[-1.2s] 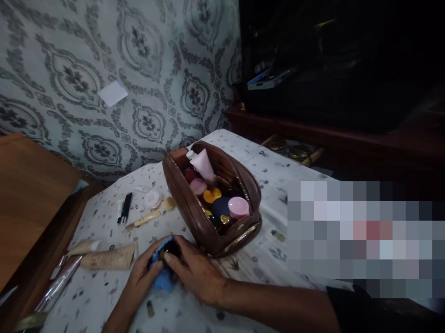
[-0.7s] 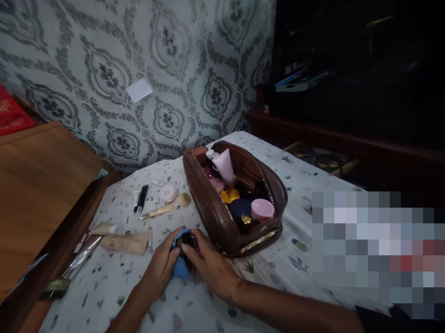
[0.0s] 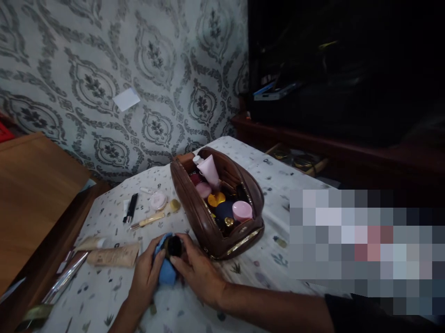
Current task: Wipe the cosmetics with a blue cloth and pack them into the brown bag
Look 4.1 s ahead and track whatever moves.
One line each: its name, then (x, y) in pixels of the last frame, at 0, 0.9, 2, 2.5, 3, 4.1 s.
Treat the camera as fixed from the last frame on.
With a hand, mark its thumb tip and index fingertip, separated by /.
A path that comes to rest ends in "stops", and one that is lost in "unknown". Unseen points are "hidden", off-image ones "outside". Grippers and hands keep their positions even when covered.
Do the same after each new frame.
blue cloth: (166, 268) (165, 273) (177, 224) (181, 261) (185, 252) (185, 253)
small jar with black lid: (173, 246) (174, 249) (170, 258) (197, 230) hidden hidden
left hand: (164, 249)/(168, 238) (160, 242)/(159, 255) (170, 226)/(176, 201) (184, 226)/(188, 212) (178, 224)/(187, 208) (179, 224)/(188, 208)
right hand: (173, 259)/(171, 240) (173, 263)/(174, 244) (164, 283)/(164, 249) (196, 254)/(185, 218) unknown

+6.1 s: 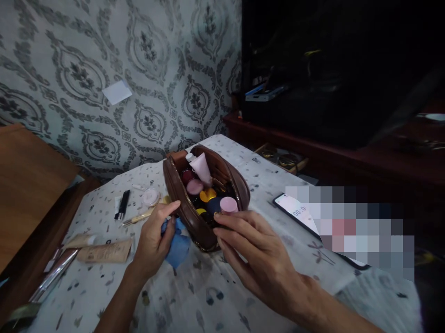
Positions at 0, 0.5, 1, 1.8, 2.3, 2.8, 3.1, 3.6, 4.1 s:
left hand: (172, 220)/(179, 204) (173, 220)/(179, 203) (172, 220)/(180, 203) (172, 219)/(180, 203) (173, 219)/(180, 202) (172, 220)/(180, 203) (172, 220)/(180, 202) (173, 220)/(180, 202) (184, 256)/(212, 215)
right hand: (222, 237)/(212, 237) (222, 240)/(215, 238) (215, 193)/(209, 201) (196, 203)/(190, 201) (202, 207)/(196, 209) (199, 202)/(197, 210) (207, 217)/(197, 216) (206, 213)/(199, 219) (205, 200)/(197, 212)

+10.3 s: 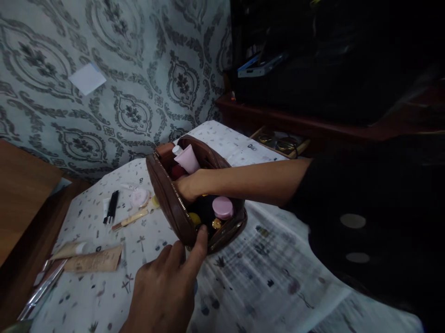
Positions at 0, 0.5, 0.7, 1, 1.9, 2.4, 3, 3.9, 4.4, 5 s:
blue cloth: hidden hidden hidden (163, 282) (136, 200) (138, 199) (133, 264) (115, 284) (117, 283) (133, 295)
clear jar with pink and gold lid: (140, 197) (140, 197) (140, 197) (140, 197) hidden hidden (133, 265) (119, 287) (127, 279) (131, 278)
left hand: (173, 269)/(203, 229) (173, 269)/(206, 229) (172, 271)/(204, 233) (147, 255)/(160, 242) (133, 197)/(133, 190) (146, 197)/(137, 191) (130, 237)/(132, 248) (103, 272)/(130, 260) (106, 279)/(125, 270) (129, 288)/(135, 282)

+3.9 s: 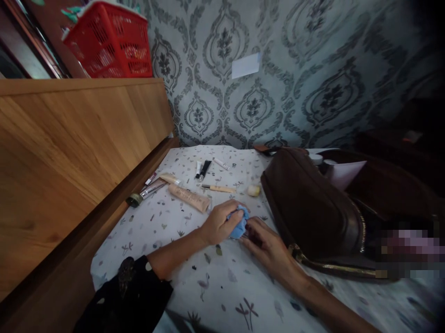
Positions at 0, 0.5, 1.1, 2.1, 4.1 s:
blue cloth: (238, 223) (225, 223) (234, 240) (229, 225) hidden
left hand: (244, 209)/(249, 216) (224, 214)/(228, 219) (239, 234)/(234, 233) (232, 209)/(227, 224) unknown
right hand: (240, 234)/(242, 235) (242, 233)/(239, 227) (238, 241)/(241, 214) (237, 248)/(246, 218) outside

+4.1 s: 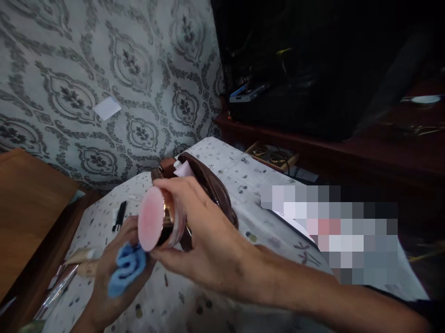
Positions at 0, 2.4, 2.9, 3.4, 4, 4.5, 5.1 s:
clear jar with pink and gold lid: (161, 219) hidden hidden hidden (175, 200) stops

